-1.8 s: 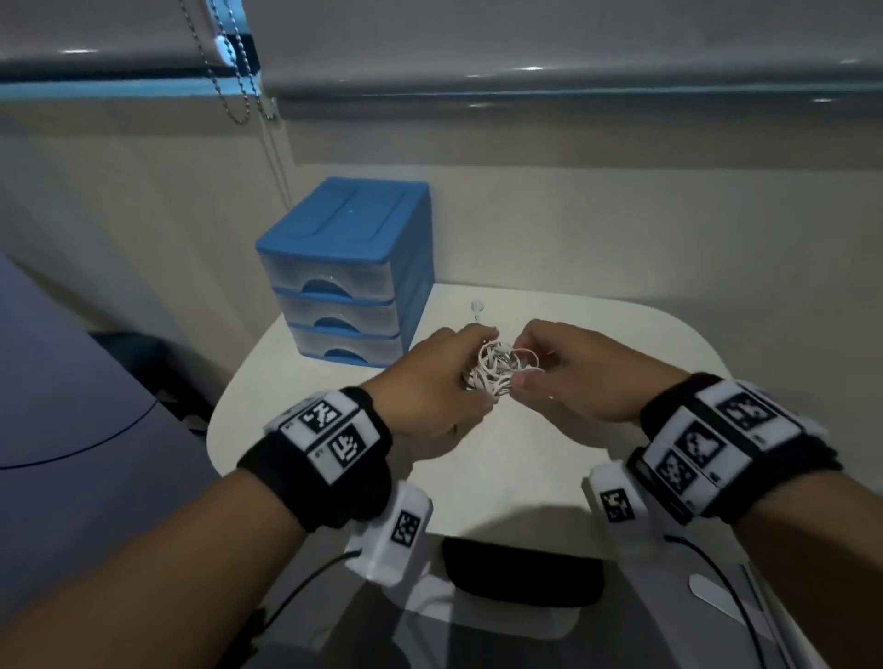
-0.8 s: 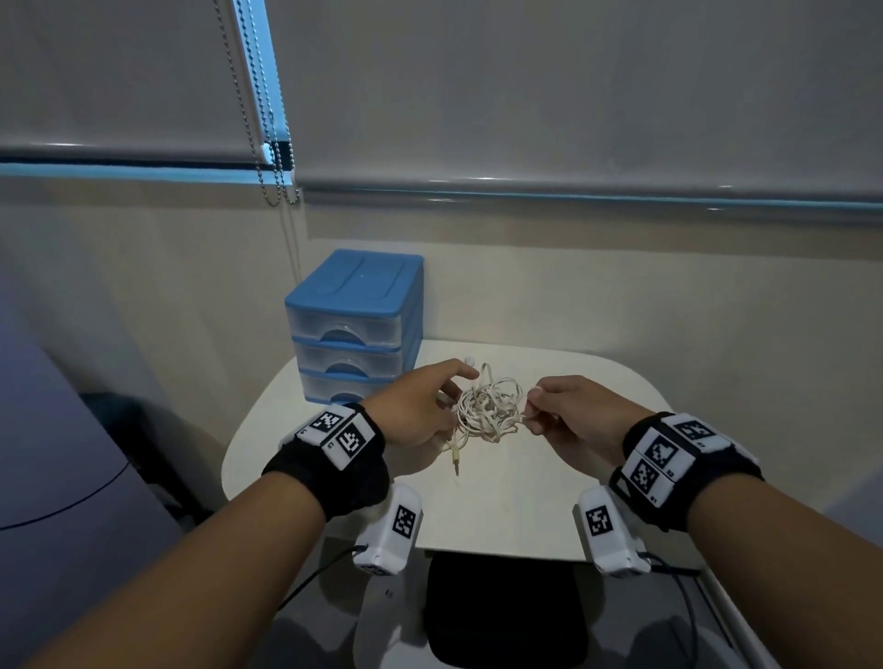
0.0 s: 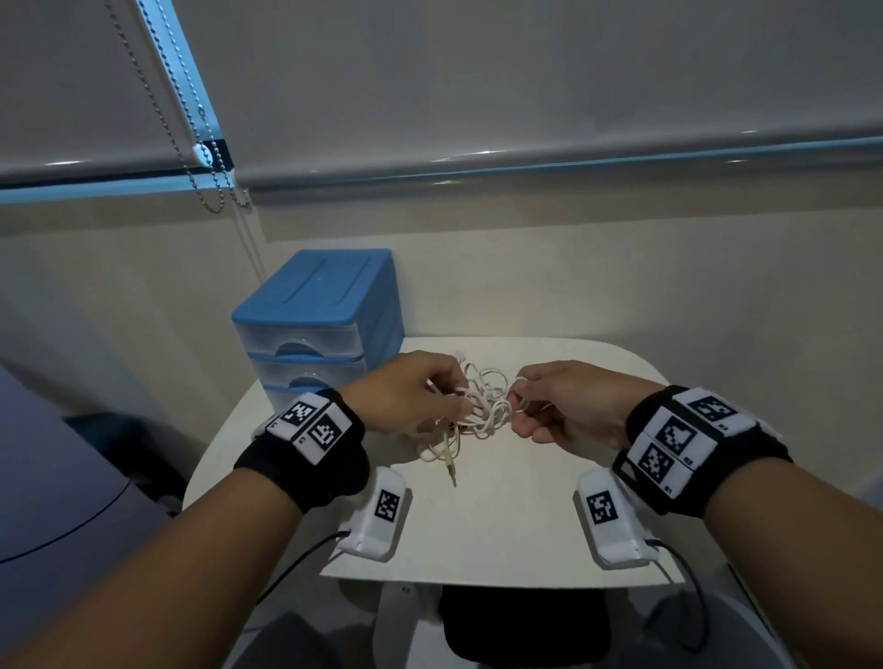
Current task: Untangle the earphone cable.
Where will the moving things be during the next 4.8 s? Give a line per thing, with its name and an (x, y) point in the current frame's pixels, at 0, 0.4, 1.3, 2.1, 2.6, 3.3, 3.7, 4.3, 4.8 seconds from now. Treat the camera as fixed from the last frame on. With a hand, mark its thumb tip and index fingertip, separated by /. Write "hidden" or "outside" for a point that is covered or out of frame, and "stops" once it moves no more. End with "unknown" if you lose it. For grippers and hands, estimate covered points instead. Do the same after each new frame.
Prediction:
tangled bundle of white earphones: (477, 404) (464, 391) (470, 358) (486, 358) (490, 354) (487, 349) (487, 348) (487, 347) (481, 354)
left hand: (475, 405)/(462, 399) (472, 354)/(443, 384) (479, 372)/(469, 357) (479, 360)/(474, 360) (480, 345)/(478, 353) (466, 330)/(478, 317) (475, 340)/(476, 320) (476, 337)/(473, 324) (470, 326)/(474, 329)
right hand: (521, 387)/(514, 404) (495, 400)/(491, 353) (486, 403)/(491, 367) (503, 358)/(499, 368) (501, 354)/(505, 355) (499, 346)/(499, 338) (495, 351)/(499, 346) (499, 344)/(513, 330) (499, 315)/(489, 307)

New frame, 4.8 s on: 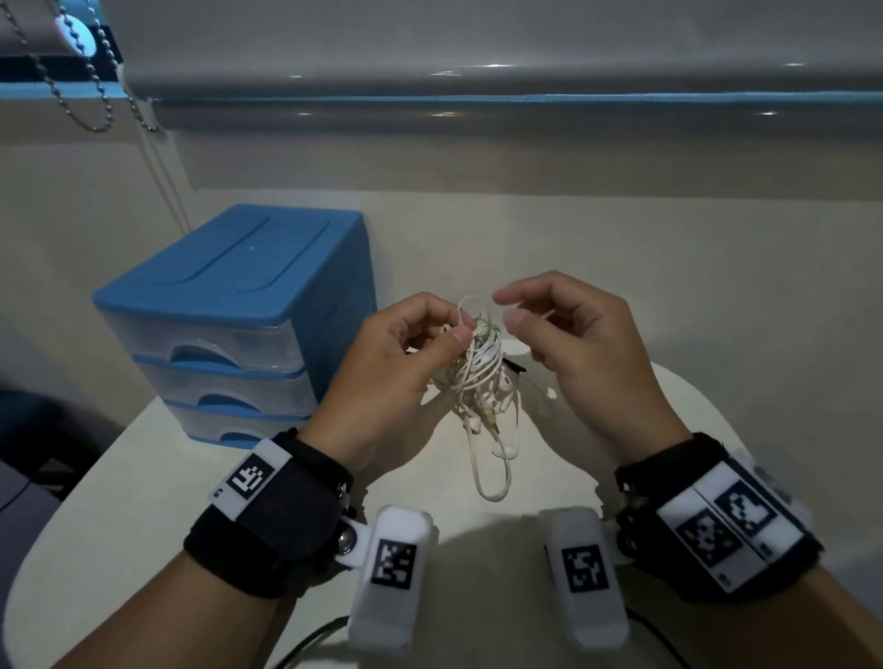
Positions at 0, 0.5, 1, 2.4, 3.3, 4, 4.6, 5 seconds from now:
tangled bundle of white earphones: (481, 372) (478, 384) (481, 384) (475, 380) (458, 363) (472, 369) (476, 397) (474, 395)
left hand: (468, 330)/(473, 335) (492, 350)/(482, 338) (490, 360)/(485, 340) (468, 369)/(481, 346) (457, 358)/(449, 268) (468, 375)/(478, 327) (465, 354)/(487, 336) (460, 375)/(490, 336)
right hand: (511, 319)/(498, 305) (492, 308)/(493, 314) (523, 322)/(519, 356) (582, 300)/(560, 308) (523, 330)/(514, 314) (526, 318)/(518, 321) (508, 355)/(508, 367) (527, 338)/(523, 356)

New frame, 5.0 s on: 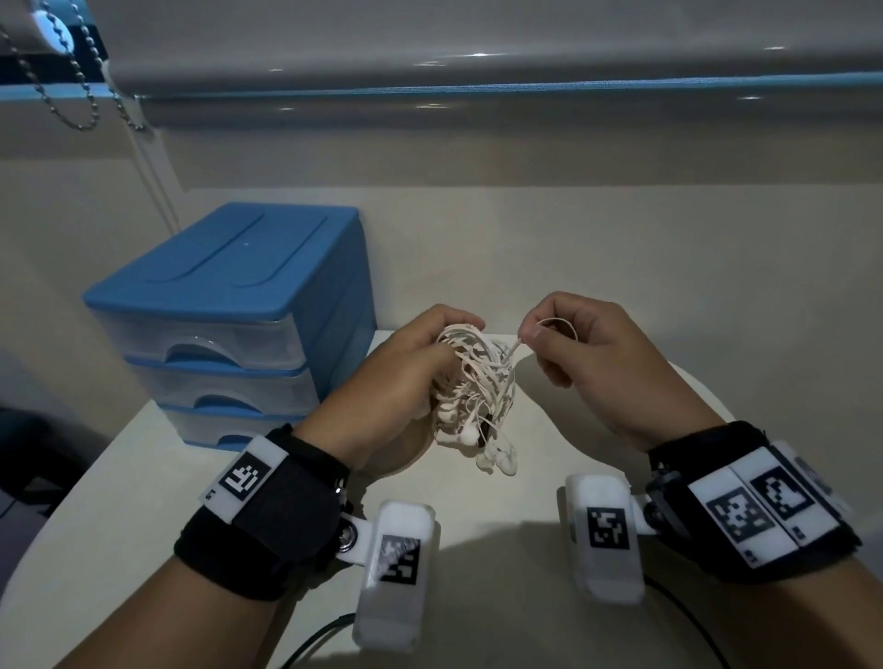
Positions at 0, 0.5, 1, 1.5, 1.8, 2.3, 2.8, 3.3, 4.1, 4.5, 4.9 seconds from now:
tangled bundle of white earphones: (476, 388) (488, 379) (489, 379) (486, 402) (482, 397) (484, 409) (483, 410) (475, 414) (497, 400) stops
left hand: (462, 368)/(490, 328) (480, 398)/(494, 311) (459, 360)/(488, 306) (475, 370)/(488, 333) (452, 381)/(479, 327) (481, 383)/(492, 333) (480, 356)/(485, 363) (465, 348)/(481, 340) (468, 383)/(484, 361) (455, 347)/(486, 311) (509, 430)/(502, 341)
right hand: (528, 329)/(524, 347) (540, 345)/(535, 348) (526, 361)/(544, 343) (509, 391)/(527, 369) (522, 377)/(524, 361) (506, 385)/(512, 357) (520, 355)/(502, 343) (487, 375)/(494, 373) (672, 233)/(669, 240) (590, 252)/(590, 256) (573, 275)/(570, 280)

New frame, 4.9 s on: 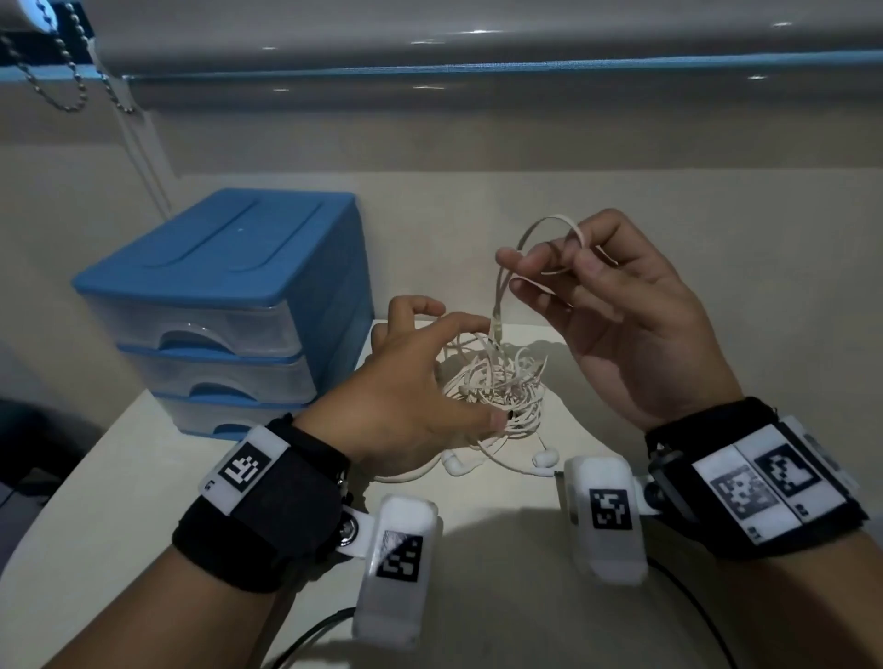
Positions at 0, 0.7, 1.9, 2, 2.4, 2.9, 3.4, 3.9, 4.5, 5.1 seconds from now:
tangled bundle of white earphones: (498, 395) (502, 392) (496, 389) (490, 391) (492, 379) (481, 382) (476, 373) stops
left hand: (507, 418)/(500, 329) (494, 384)/(488, 379) (485, 362)/(469, 380) (483, 357)/(471, 362) (475, 350)/(481, 341) (460, 341)/(487, 323) (446, 333)/(475, 313) (454, 332)/(475, 309) (462, 334)/(480, 311) (454, 330)/(476, 304)
right hand: (573, 260)/(570, 265) (543, 311)/(544, 325) (502, 391)/(504, 399) (504, 367)/(503, 376) (568, 309)/(575, 317) (576, 265)/(569, 267) (659, 249)/(674, 282) (518, 340)/(512, 344) (548, 298)/(552, 310) (624, 254)/(628, 286)

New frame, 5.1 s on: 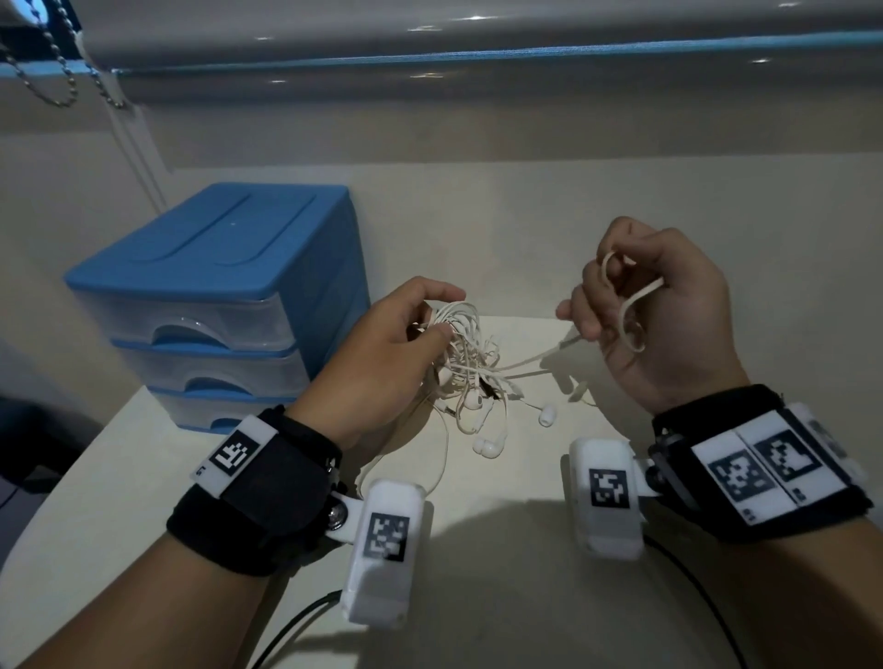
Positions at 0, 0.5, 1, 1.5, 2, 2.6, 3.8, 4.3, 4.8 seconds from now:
tangled bundle of white earphones: (468, 363) (472, 353) (475, 350) (472, 361) (476, 359) (485, 356) (476, 355) (480, 361) (483, 359)
left hand: (448, 322)/(470, 295) (451, 321)/(469, 295) (449, 331)/(461, 294) (445, 313)/(466, 336) (443, 335)/(474, 336) (445, 320)/(469, 304) (442, 329)/(438, 300) (459, 344)/(465, 358) (464, 339)/(464, 359)
right hand: (617, 243)/(620, 274) (525, 355)/(513, 360) (512, 348)/(516, 358) (510, 364)/(510, 373) (508, 364)/(510, 348) (516, 350)/(524, 318) (500, 356)/(514, 323) (500, 362)/(515, 332) (495, 358)/(511, 330)

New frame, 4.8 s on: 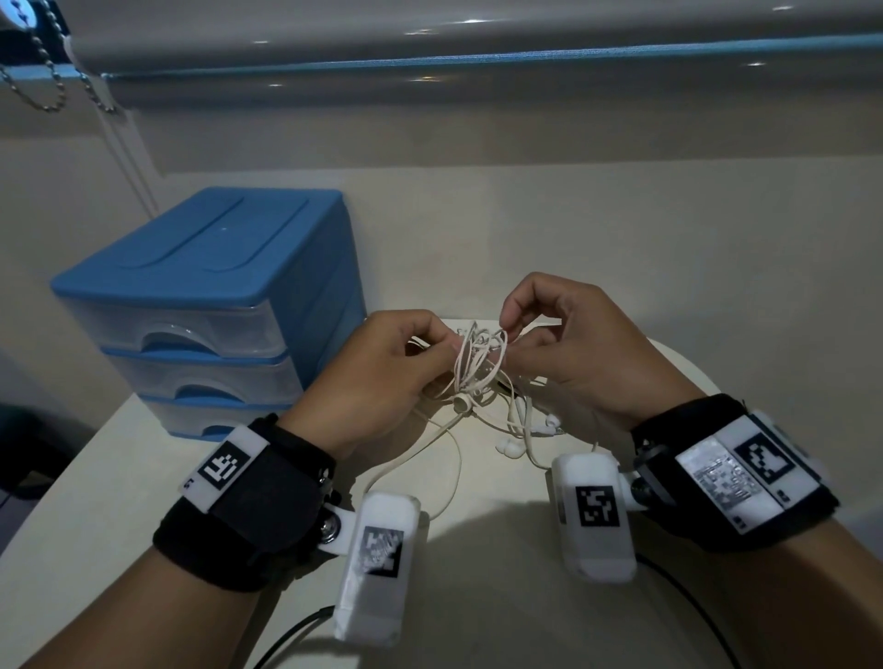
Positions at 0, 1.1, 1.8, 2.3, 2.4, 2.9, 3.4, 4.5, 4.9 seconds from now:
tangled bundle of white earphones: (479, 364) (481, 351) (499, 372) (501, 377) (504, 370) (481, 366) (474, 374) (480, 384) (489, 388)
left hand: (460, 345)/(459, 364) (451, 316)/(450, 338) (455, 307)/(465, 336) (459, 328)/(464, 351) (462, 331)/(465, 353) (438, 294)/(446, 329) (487, 375)/(500, 338) (469, 323)/(473, 329) (483, 366)/(476, 367)
right hand: (490, 363)/(507, 335) (500, 345)/(508, 319) (496, 319)/(502, 326) (528, 272)/(537, 284) (557, 251)/(559, 263) (496, 348)/(557, 373) (486, 345)/(487, 359) (501, 334)/(494, 338) (543, 243)/(539, 258)

